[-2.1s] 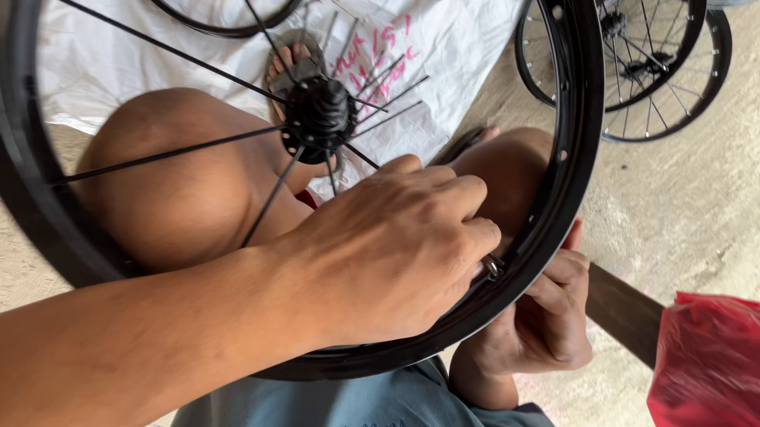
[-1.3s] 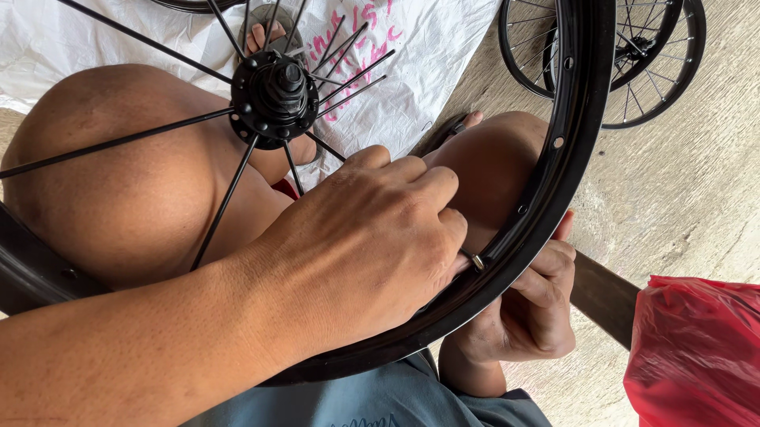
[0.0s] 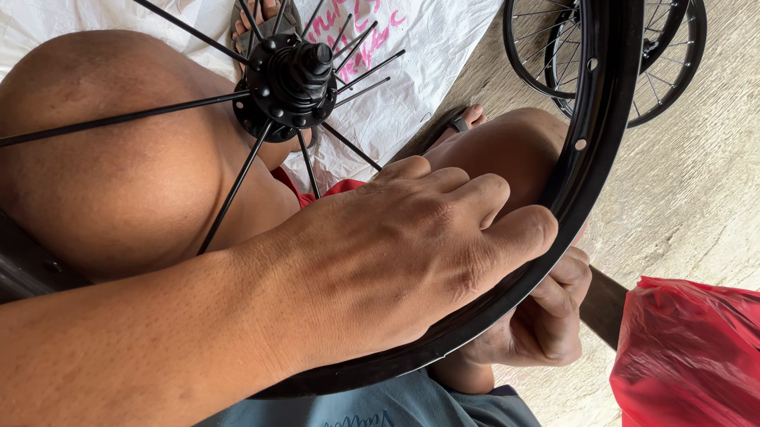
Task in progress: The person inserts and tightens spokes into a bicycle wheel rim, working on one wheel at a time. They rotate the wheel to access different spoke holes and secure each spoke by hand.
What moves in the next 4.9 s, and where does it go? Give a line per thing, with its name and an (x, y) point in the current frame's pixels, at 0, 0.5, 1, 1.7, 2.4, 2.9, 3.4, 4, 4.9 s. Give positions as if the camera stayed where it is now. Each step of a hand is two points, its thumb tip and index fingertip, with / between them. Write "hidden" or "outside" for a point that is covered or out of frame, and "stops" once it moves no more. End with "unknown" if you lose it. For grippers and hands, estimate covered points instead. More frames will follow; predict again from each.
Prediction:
black partly spoked bicycle wheel: (289, 88) (291, 84) (293, 83) (292, 82) (295, 82) (293, 80) (296, 80) (294, 74) (308, 73)
left hand: (484, 276)/(516, 236) (493, 325)/(514, 250) (502, 301)/(535, 250) (489, 286)/(513, 261) (486, 335)/(504, 266) (491, 276)/(506, 257) (521, 282)/(552, 247) (516, 301)/(550, 273) (540, 303)/(580, 276)
right hand: (485, 268)/(514, 256) (518, 314)/(553, 284) (496, 272)/(520, 267) (497, 279)/(525, 271) (490, 265)/(526, 266) (488, 262)/(522, 264) (498, 269)/(529, 271) (510, 292)/(549, 281) (507, 299)/(547, 274)

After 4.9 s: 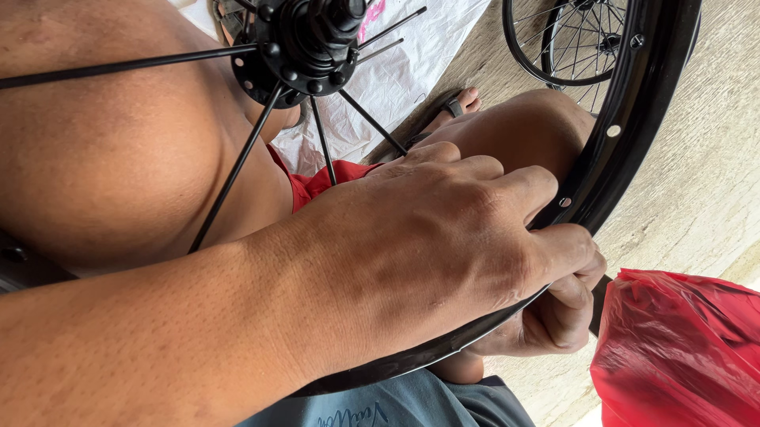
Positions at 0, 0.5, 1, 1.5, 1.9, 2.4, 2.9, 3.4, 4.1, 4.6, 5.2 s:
black partly spoked bicycle wheel: (300, 44) (299, 46) (297, 47) (280, 51) (302, 57) (356, 85) (360, 102) (362, 110) (328, 126) (303, 136) (319, 145)
left hand: (535, 291)/(575, 265) (492, 337)/(505, 266) (508, 252)/(509, 233) (399, 200)/(389, 191) (443, 203)/(427, 173) outside outside outside (412, 282)/(390, 274) (418, 291)/(401, 286) (449, 329)/(429, 316)
right hand: (501, 286)/(539, 262) (507, 272)/(537, 256) (531, 259)/(548, 249) (494, 276)/(512, 239) (499, 231)/(503, 206) (477, 217)/(506, 215) (465, 238)/(500, 237) (480, 258)/(524, 258) (489, 319)/(503, 302) (491, 345)/(496, 323) (520, 350)/(521, 343)

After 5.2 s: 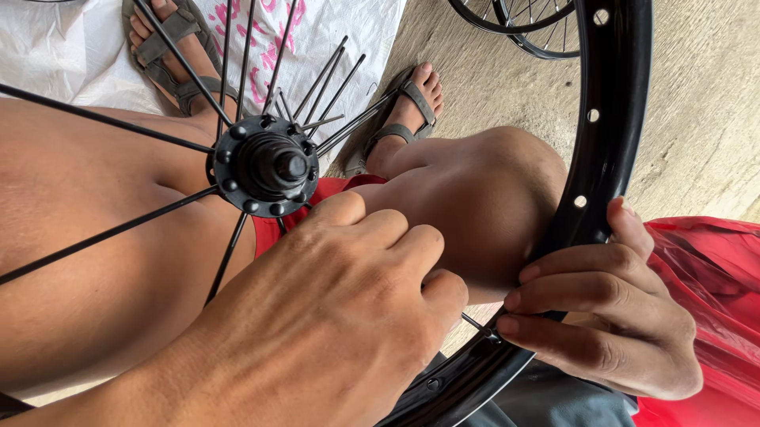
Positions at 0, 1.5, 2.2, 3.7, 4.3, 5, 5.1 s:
black partly spoked bicycle wheel: (264, 166) (213, 180) (195, 170) (199, 164) (229, 134) (229, 114) (227, 112)
left hand: (425, 322)/(407, 312) (458, 374)/(441, 350) (441, 367)/(443, 334) (442, 378)/(429, 359) (429, 302)/(430, 296) (417, 255)/(437, 230) (421, 254)/(439, 227)
right hand: (508, 326)/(508, 320) (489, 329)/(486, 338) (464, 336)/(471, 344) (482, 345)/(481, 331) (459, 312)/(471, 267) (442, 264)/(440, 241) (447, 259)/(440, 237)

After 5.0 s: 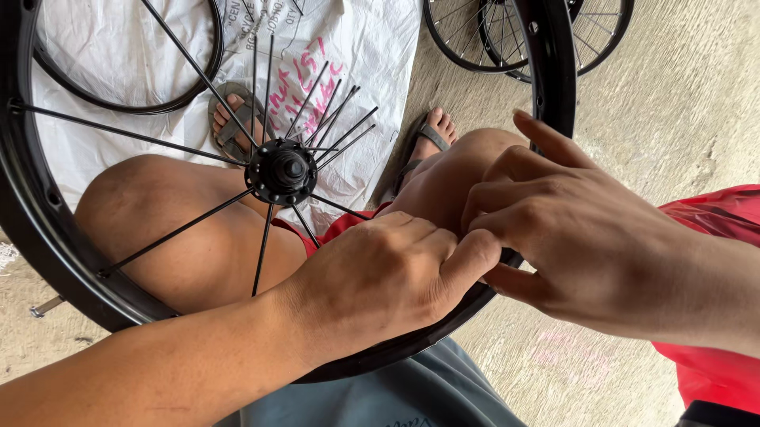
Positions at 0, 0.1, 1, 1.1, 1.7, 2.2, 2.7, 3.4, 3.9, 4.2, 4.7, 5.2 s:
black partly spoked bicycle wheel: (283, 172) (281, 171) (306, 198) (310, 197) (287, 221) (221, 256) (191, 286) (127, 216) (113, 254) (154, 318) (205, 356) (399, 290)
left hand: (454, 270)/(468, 242) (456, 267)/(468, 238) (415, 225)/(374, 228) (417, 226)/(387, 232) (431, 286)/(406, 270) (423, 329)/(409, 304) (416, 335)/(413, 309) (280, 296)/(300, 272) (304, 314)/(320, 289) (373, 375)/(370, 347) (466, 368)/(454, 344) (576, 361)/(554, 348)
right hand: (483, 280)/(476, 259) (487, 276)/(477, 256) (462, 272)/(469, 259) (461, 272)/(458, 257) (492, 270)/(480, 259) (425, 314)/(438, 298) (418, 331)/(423, 324) (399, 259)/(410, 244) (375, 298)/(385, 260) (448, 327)/(457, 306) (494, 361)/(491, 356) (578, 334)/(570, 361)

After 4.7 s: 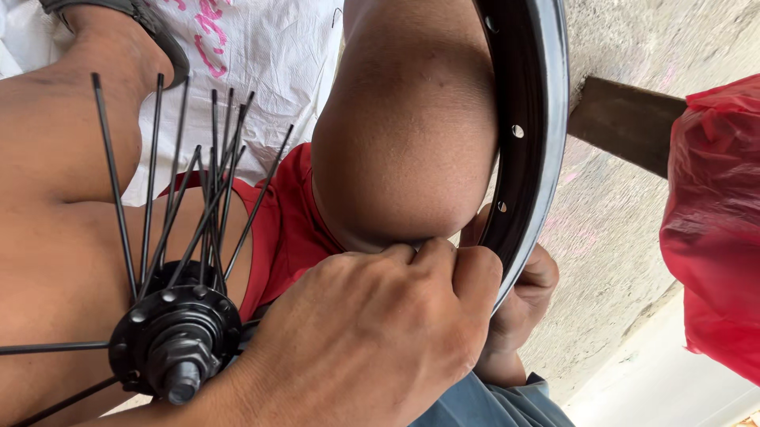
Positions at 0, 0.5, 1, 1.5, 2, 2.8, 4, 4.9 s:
black partly spoked bicycle wheel: (178, 334) (379, 216) (278, 158) (130, 242) (164, 223) (247, 155) (286, 134) (108, 224)
left hand: (454, 305)/(440, 282) (570, 284)/(547, 271) (469, 184)/(460, 173) (401, 229)/(404, 230) (422, 239)/(421, 234) (431, 205)/(427, 194) (445, 176)/(442, 171) (373, 233)/(377, 220)
right hand: (484, 276)/(481, 268) (573, 237)/(562, 265) (470, 148)/(472, 155) (416, 223)/(418, 222) (424, 213)/(434, 213) (448, 174)/(454, 169) (250, 163)/(215, 117) (382, 228)/(390, 219)

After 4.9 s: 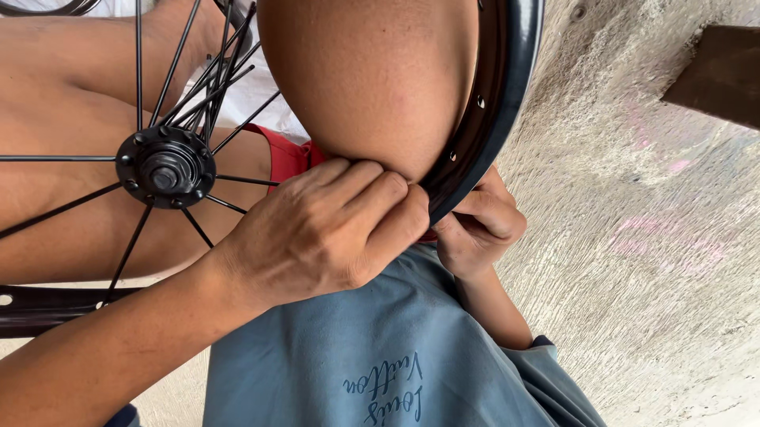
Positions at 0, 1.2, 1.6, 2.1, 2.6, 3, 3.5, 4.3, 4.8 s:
black partly spoked bicycle wheel: (166, 166) (171, 165) (173, 159) (170, 151) (166, 153) (168, 154) (175, 159) (184, 169) (184, 169)
left hand: (401, 201)/(406, 187) (428, 209)/(440, 190) (432, 207)/(438, 189) (420, 195)/(432, 186) (428, 204)/(442, 184) (428, 202)/(448, 183) (435, 212)/(450, 193) (442, 228)/(451, 206) (447, 231)/(452, 206)
right hand: (423, 205)/(432, 196) (426, 213)/(439, 200) (435, 209)/(444, 194) (431, 196)/(444, 183) (430, 195)/(446, 191) (432, 196)/(449, 191) (444, 218)/(457, 204) (454, 226)/(460, 221) (449, 215)/(459, 215)

